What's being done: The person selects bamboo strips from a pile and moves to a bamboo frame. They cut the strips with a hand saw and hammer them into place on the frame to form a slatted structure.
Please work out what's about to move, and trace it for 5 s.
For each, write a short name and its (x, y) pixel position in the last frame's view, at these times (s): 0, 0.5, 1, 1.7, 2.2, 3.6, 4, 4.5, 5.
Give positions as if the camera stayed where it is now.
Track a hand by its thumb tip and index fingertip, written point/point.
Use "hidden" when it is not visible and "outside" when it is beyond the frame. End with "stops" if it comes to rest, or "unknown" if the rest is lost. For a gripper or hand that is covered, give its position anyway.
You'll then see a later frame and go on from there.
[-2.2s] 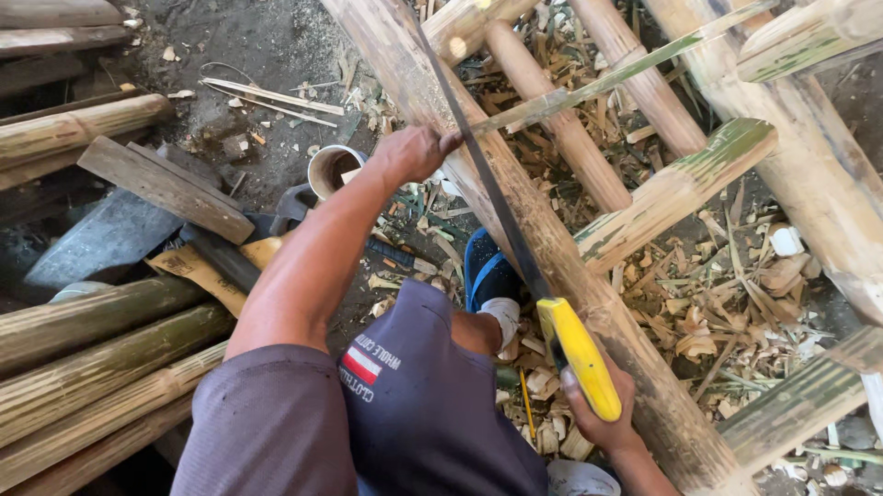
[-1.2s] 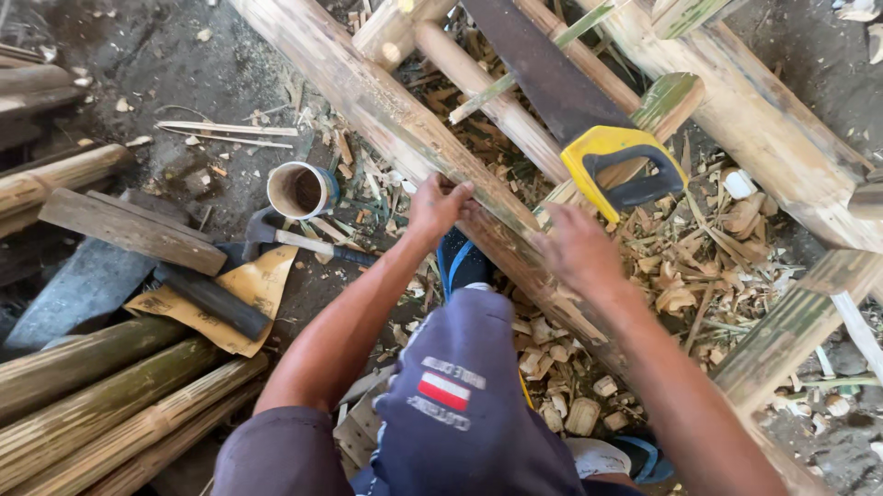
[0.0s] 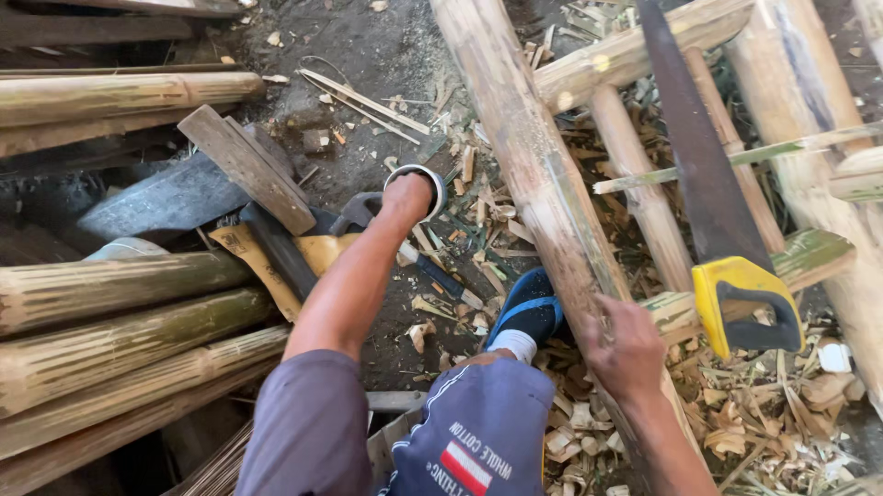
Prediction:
claw hammer: (410, 254) (409, 249) (425, 255) (663, 302) (649, 261) (618, 269) (626, 270) (705, 353) (722, 362)
short cut bamboo strip: (600, 269) (603, 274) (603, 274) (596, 249) (586, 239) (583, 232) stops
left hand: (417, 199)/(420, 198) (426, 196)/(425, 198) (406, 111)/(406, 89) (557, 168)/(559, 164) (560, 172)/(559, 170) (426, 186)/(433, 186) (422, 194)/(423, 192) (418, 189)/(414, 189) (644, 276)/(654, 261)
right hand: (590, 317)/(598, 295) (440, 271)/(427, 244) (451, 289)/(449, 265) (647, 317)/(640, 300) (630, 278)/(634, 256) (600, 279)/(625, 273) (594, 280)/(613, 279) (663, 353)/(676, 356) (669, 362)/(664, 353)

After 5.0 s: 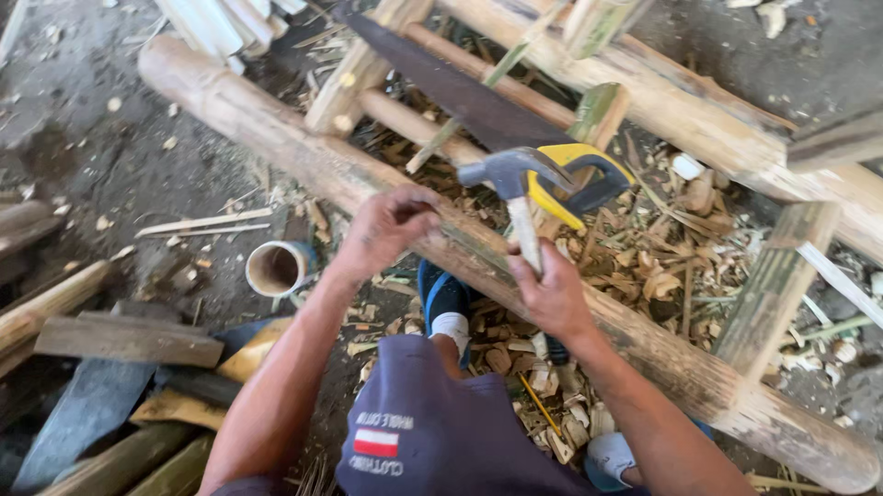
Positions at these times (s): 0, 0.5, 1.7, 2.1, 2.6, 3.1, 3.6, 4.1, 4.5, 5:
claw hammer: (528, 241) (571, 247) (582, 314) (590, 310) (564, 289) (519, 256) (520, 265) (505, 255) (495, 251) (504, 240)
left hand: (434, 218)/(438, 201) (537, 261)/(548, 245) (513, 266)/(515, 259) (516, 266)/(516, 261) (512, 270)/(513, 249) (458, 227)/(455, 223) (434, 211)/(436, 207) stops
right hand: (514, 264)/(513, 260) (548, 257)/(555, 255) (573, 334)/(590, 325) (578, 326)/(591, 321) (555, 308)/(562, 314) (503, 258)/(503, 271) (504, 274)/(511, 285) (501, 269)/(498, 270) (493, 267)/(492, 264) (502, 259)/(503, 257)

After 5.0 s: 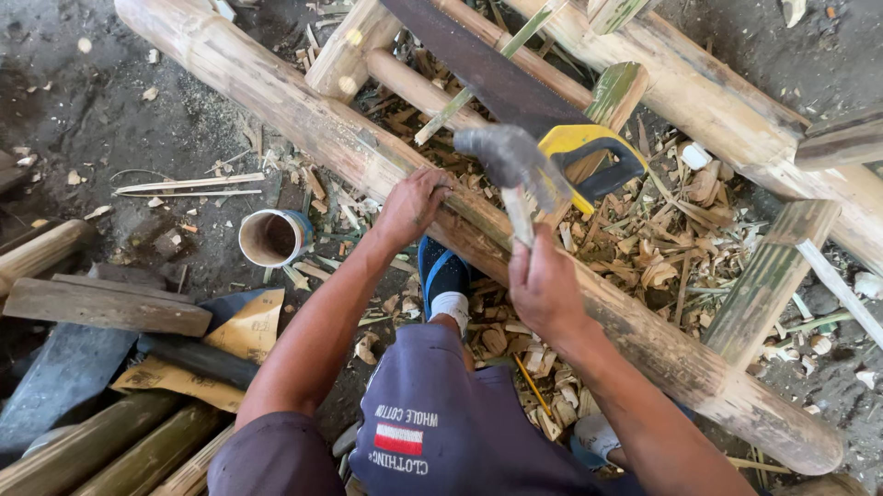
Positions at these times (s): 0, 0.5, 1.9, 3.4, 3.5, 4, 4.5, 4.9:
claw hammer: (521, 223) (502, 226) (841, 381) (750, 394) (750, 384) (748, 377) (643, 280) (625, 273)
short cut bamboo strip: (486, 219) (481, 224) (623, 291) (618, 286) (617, 293) (623, 290) stops
left hand: (445, 192)/(445, 183) (444, 197)/(448, 184) (645, 299)/(634, 295) (639, 299)/(625, 297) (641, 298)/(626, 296) (648, 296)/(632, 291) (620, 354)/(622, 292) (624, 352)/(610, 295)
right hand: (520, 243)/(519, 241) (501, 244)/(511, 247) (832, 373)/(809, 381) (750, 391)/(758, 388) (745, 386)/(754, 396) (739, 380)/(750, 390) (630, 275)/(636, 275) (612, 267)/(621, 270)

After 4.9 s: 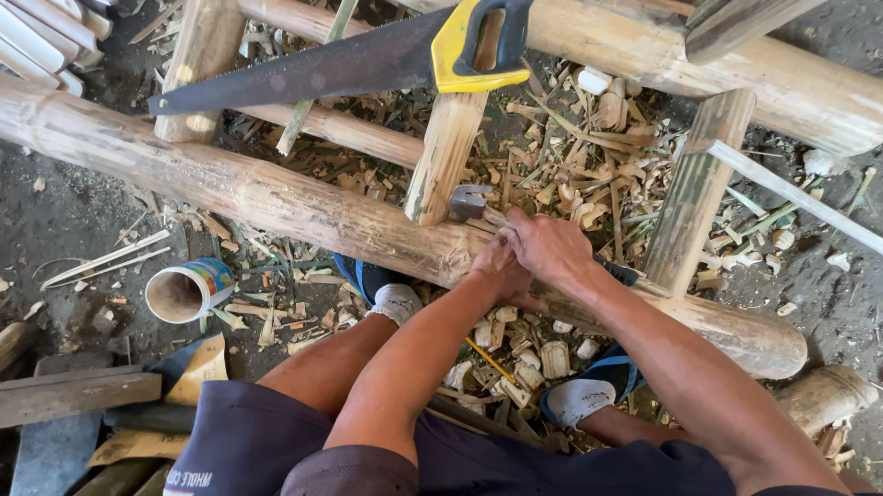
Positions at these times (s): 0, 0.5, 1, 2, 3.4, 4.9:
claw hammer: (524, 233) (531, 227) (572, 167) (594, 156) (641, 185) (757, 153)
left hand: (548, 311)/(531, 253) (547, 313)/(539, 250) (550, 311)/(551, 234) (546, 311)/(549, 239) (549, 312)/(559, 237) (591, 325)/(593, 246)
right hand: (507, 231)/(523, 229) (512, 228)/(525, 227) (552, 157)/(548, 164) (567, 158)/(559, 160) (623, 181)/(628, 193) (742, 130)/(743, 149)

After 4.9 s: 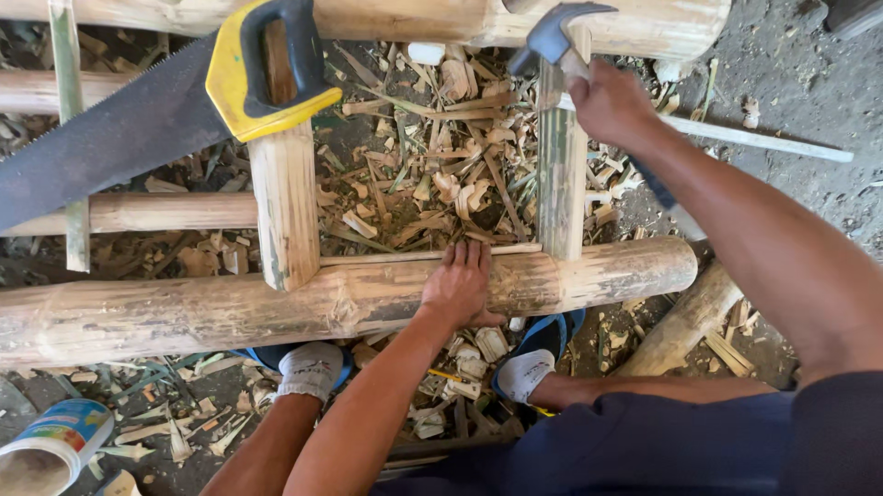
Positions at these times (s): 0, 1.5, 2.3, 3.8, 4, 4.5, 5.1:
claw hammer: (600, 103) (588, 136) (504, 150) (487, 212) (483, 225) (504, 339) (432, 333)
green and tan bamboo strip: (69, 110) (69, 110) (69, 110) (69, 110) (69, 110) (69, 110) (54, 86)
left hand: (503, 323)/(481, 241) (504, 323)/(480, 241) (422, 328)/(383, 245) (421, 331)/(382, 248) (416, 330)/(383, 260) (180, 236)/(177, 221) (111, 209)/(77, 208)
right hand: (579, 85)/(587, 101) (565, 152)/(575, 162) (477, 166)/(467, 154) (470, 213)/(474, 211) (470, 252)/(484, 249) (466, 360)/(463, 349) (268, 158)/(293, 111)

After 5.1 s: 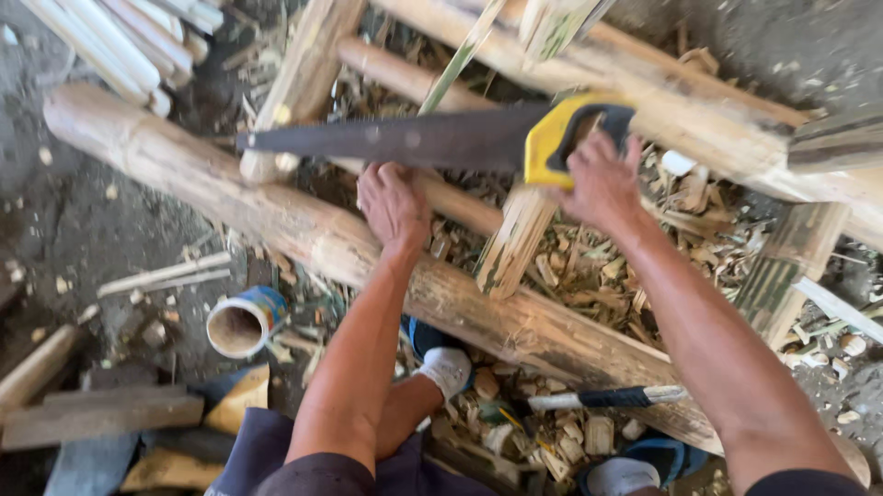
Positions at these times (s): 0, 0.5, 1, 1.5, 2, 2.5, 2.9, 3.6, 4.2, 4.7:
hand saw with yellow and black handle: (444, 141) (392, 84) (391, 95) stops
green and tan bamboo strip: (439, 90) (476, 233) (464, 235) (624, 180) (867, 225) (682, 285) (739, 313) (783, 247) (765, 253) (723, 318)
left hand: (413, 180)/(396, 170) (461, 297)/(461, 280) (412, 255)/(411, 226) (651, 263)/(635, 223) (766, 281)/(785, 249) (706, 303)/(759, 319) (803, 309)/(792, 292) (814, 226)/(791, 212) (785, 229)/(764, 225) (758, 246)/(742, 248)
right hand: (542, 196)/(574, 170) (486, 175)/(516, 159) (556, 281)/(558, 280) (654, 315)/(653, 289) (655, 401)/(638, 346) (818, 415)/(799, 419) outside/(880, 359) (849, 256)/(834, 254) (807, 169)/(805, 158) (801, 197)/(798, 191)

